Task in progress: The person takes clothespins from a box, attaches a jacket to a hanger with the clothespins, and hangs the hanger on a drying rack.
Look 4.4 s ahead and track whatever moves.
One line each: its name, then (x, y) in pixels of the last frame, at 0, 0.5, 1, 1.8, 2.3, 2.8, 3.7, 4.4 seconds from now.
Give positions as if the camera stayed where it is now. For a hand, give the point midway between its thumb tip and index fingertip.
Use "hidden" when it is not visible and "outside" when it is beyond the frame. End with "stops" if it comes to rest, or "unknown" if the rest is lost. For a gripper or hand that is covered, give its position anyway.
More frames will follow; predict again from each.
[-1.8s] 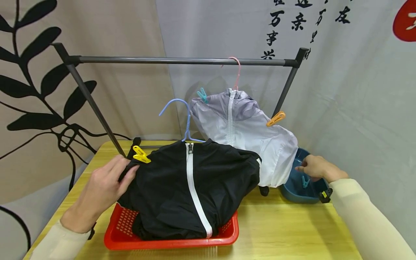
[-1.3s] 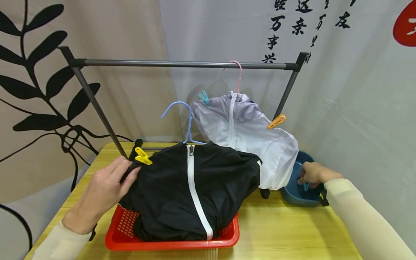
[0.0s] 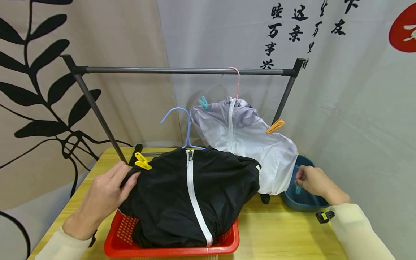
turquoise clothespin: (298, 188) (299, 181) (302, 177) (297, 175) (295, 173) (276, 170) (255, 163) (245, 160)
right hand: (292, 181) (293, 179) (299, 176) (296, 178) (297, 175) (279, 169) (256, 162) (247, 159)

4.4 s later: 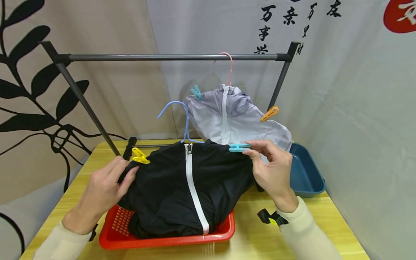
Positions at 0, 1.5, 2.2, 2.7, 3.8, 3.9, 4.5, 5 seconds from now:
black jacket with white zipper: (188, 187) (188, 188) (188, 189) (189, 189) (192, 180) (193, 179) (195, 177) (196, 176)
blue plastic hanger: (187, 135) (188, 136) (186, 137) (189, 138) (206, 122) (208, 121) (212, 118) (217, 115)
turquoise clothespin: (239, 148) (235, 147) (236, 148) (239, 153) (249, 149) (250, 148) (253, 147) (257, 146)
red plastic basket: (168, 218) (168, 218) (168, 218) (168, 218) (168, 218) (168, 218) (168, 209) (161, 207)
left hand: (131, 171) (128, 173) (127, 173) (131, 170) (113, 159) (111, 163) (120, 179) (114, 182)
right hand: (241, 147) (234, 142) (233, 152) (234, 164) (244, 159) (245, 158) (248, 158) (251, 157)

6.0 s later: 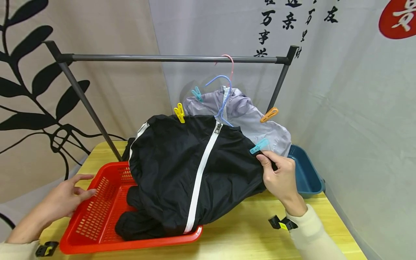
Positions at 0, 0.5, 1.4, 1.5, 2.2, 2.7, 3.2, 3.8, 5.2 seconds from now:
black jacket with white zipper: (197, 174) (197, 173) (198, 173) (198, 174) (195, 179) (194, 186) (192, 185) (198, 179) (225, 149)
blue plastic hanger: (220, 114) (221, 113) (222, 114) (222, 114) (214, 119) (206, 129) (204, 131) (211, 123) (228, 103)
turquoise clothespin: (259, 146) (260, 145) (260, 146) (259, 146) (253, 148) (246, 152) (243, 154) (250, 152) (269, 141)
left hand: (91, 185) (89, 186) (102, 181) (116, 183) (163, 205) (162, 208) (162, 199) (167, 184) (205, 151)
right hand: (253, 156) (254, 154) (253, 156) (253, 156) (247, 157) (241, 162) (239, 163) (245, 161) (260, 149)

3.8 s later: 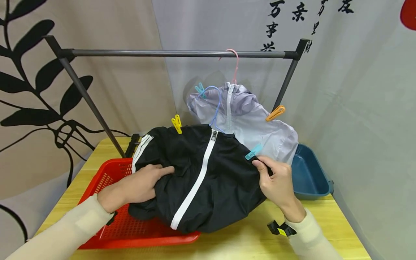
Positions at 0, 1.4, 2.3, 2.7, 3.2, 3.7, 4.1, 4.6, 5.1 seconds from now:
black jacket with white zipper: (200, 178) (228, 148) (228, 151) stops
blue plastic hanger: (214, 121) (232, 100) (232, 101) (230, 102) (229, 102) stops
turquoise clothespin: (254, 152) (274, 141) (272, 139) (270, 139) stops
left hand: (169, 182) (207, 149) (190, 149) (165, 134) (133, 118) (98, 108) (84, 101) stops
right hand: (248, 161) (265, 150) (264, 147) (262, 149) stops

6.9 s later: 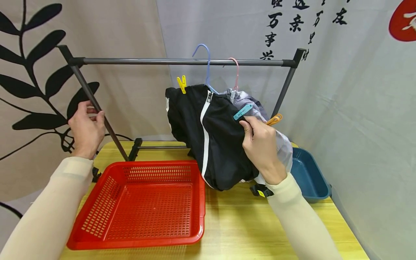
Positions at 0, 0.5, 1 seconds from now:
blue plastic hanger: (207, 82) (202, 93) (203, 92)
turquoise clothespin: (243, 111) (236, 117) (235, 119)
right hand: (238, 121) (231, 126) (233, 130)

